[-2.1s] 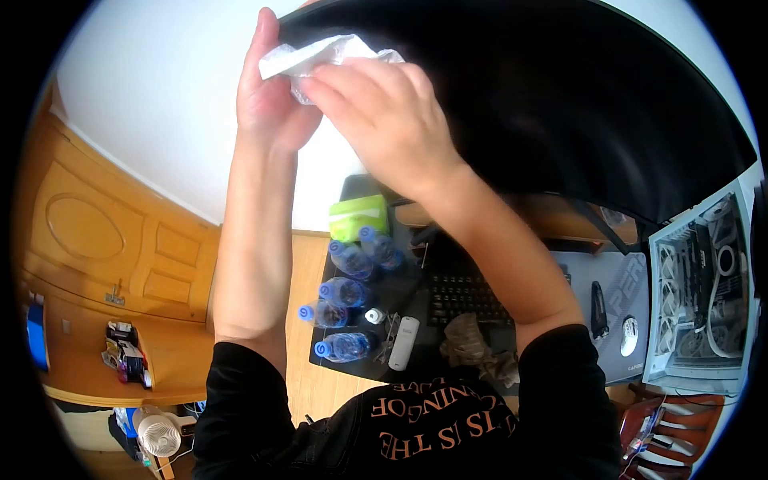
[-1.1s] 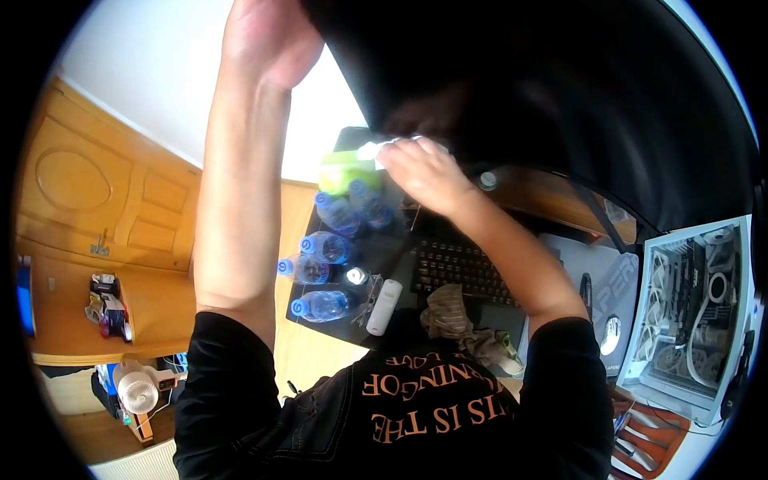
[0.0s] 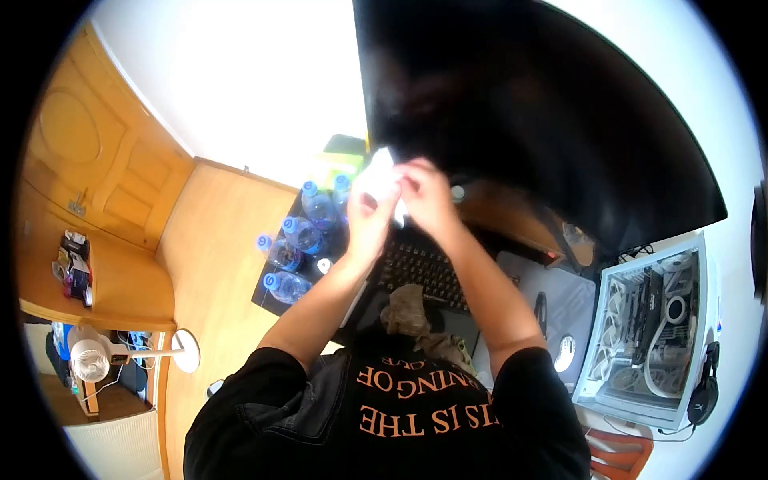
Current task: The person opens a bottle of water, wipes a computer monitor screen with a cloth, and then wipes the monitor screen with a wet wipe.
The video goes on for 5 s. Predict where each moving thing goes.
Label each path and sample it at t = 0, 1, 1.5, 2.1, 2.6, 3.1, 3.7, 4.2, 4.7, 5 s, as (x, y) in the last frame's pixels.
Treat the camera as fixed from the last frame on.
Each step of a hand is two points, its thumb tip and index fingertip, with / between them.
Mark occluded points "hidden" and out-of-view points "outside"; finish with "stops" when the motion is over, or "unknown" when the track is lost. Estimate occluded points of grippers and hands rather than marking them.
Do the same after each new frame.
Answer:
white wet wipe: (380, 180) (549, 51) (439, 5) (383, 95) (385, 138) (502, 9) (424, 141) (473, 74) (534, 59) (469, 130)
left hand: (393, 188)/(383, 172) (560, 97)/(549, 41) (468, 49)/outside (422, 103)/(364, 91) (411, 129)/(373, 140) (539, 24)/outside (465, 138)/(416, 141) (526, 91)/(475, 72) (571, 89)/(536, 51) (513, 141)/(468, 128)
right hand: (403, 179)/(396, 170) (717, 231)/(717, 218) (707, 226)/(704, 213) stops

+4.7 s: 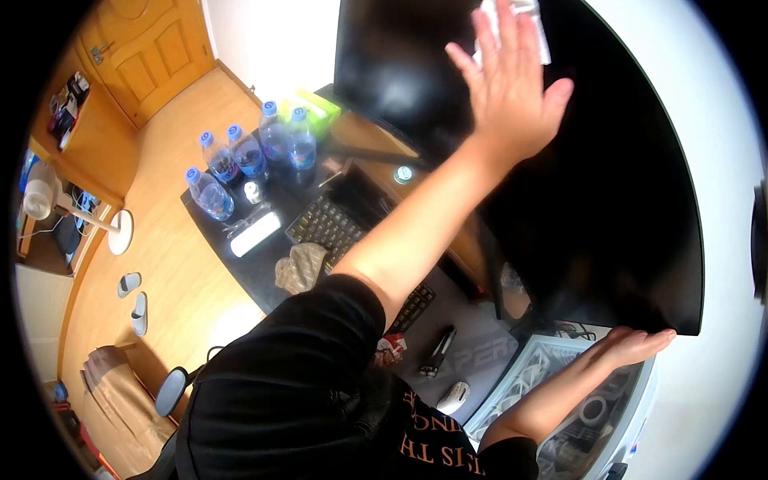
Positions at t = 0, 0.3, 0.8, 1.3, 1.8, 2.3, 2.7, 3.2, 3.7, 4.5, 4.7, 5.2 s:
white wet wipe: (514, 30) (429, 100) (421, 93) (565, 59) (546, 116) (481, 147) (618, 110) (490, 197) (490, 155) (575, 242) (521, 248) (604, 198)
left hand: (553, 84)/(515, 18) (474, 131)/(428, 96) (481, 107)/(427, 86) (648, 94)/(603, 16) (562, 184)/(565, 124) (514, 194)/(495, 147) (659, 192)/(664, 123) (503, 247)/(503, 205) (519, 205)/(509, 157) (553, 291)/(582, 263) (504, 286)/(526, 261) (583, 255)/(617, 223)

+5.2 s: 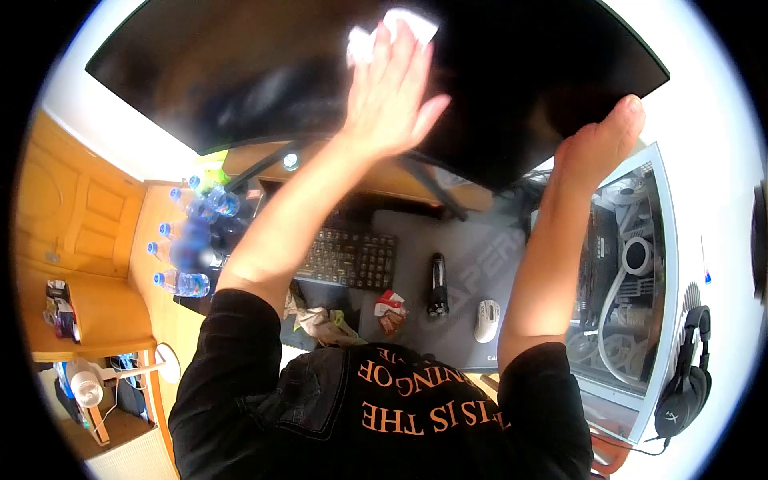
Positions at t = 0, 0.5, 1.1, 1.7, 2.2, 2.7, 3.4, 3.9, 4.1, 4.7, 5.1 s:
white wet wipe: (391, 35) (549, 65) (481, 138) (579, 101) (474, 170) (242, 104) (470, 93) (194, 52) (175, 54) (415, 27) (156, 45)
left hand: (439, 102)/(425, 41) (556, 152)/(582, 98) (465, 186)/(491, 154) (563, 168)/(598, 129) (463, 206)/(480, 179) (290, 117)/(249, 96) (499, 166)/(494, 109) (259, 55)/(201, 39) (252, 43)/(195, 32) (418, 78)/(432, 37) (176, 61)/(163, 40)
right hand: (636, 101)/(614, 93) (633, 105)/(616, 80) (630, 102)/(616, 84) (655, 135)/(619, 86) (651, 134)/(613, 80) (644, 129)/(616, 84) (643, 128)/(617, 86) (642, 127)/(613, 90) stops

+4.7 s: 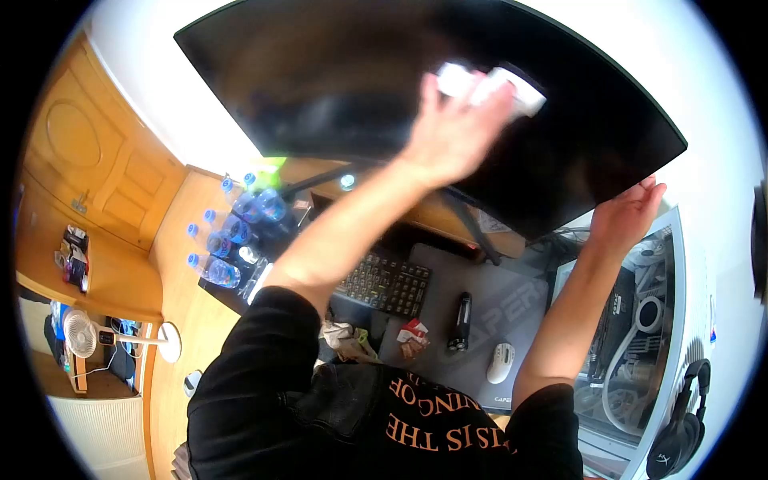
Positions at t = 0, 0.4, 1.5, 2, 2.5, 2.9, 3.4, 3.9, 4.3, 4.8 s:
white wet wipe: (490, 88) (256, 40) (611, 188) (518, 228) (398, 170) (299, 153) (269, 163) (306, 155) (388, 170) (507, 224)
left hand: (485, 132)/(502, 99) (272, 62)/(264, 38) (585, 210)/(607, 198) (499, 239)/(516, 230) (389, 182)/(399, 175) (294, 161)/(298, 153) (269, 162)/(265, 154) (320, 157)/(310, 150) (403, 172)/(396, 163) (519, 237)/(497, 215)
right hand: (659, 190)/(641, 156) (659, 189)/(640, 155) (670, 196)/(641, 163) (661, 191)/(644, 163) (662, 198)/(643, 153) (668, 201)/(652, 169) (669, 197)/(653, 175) (658, 194)/(640, 186) (657, 190)/(642, 181) (652, 184)/(635, 169)

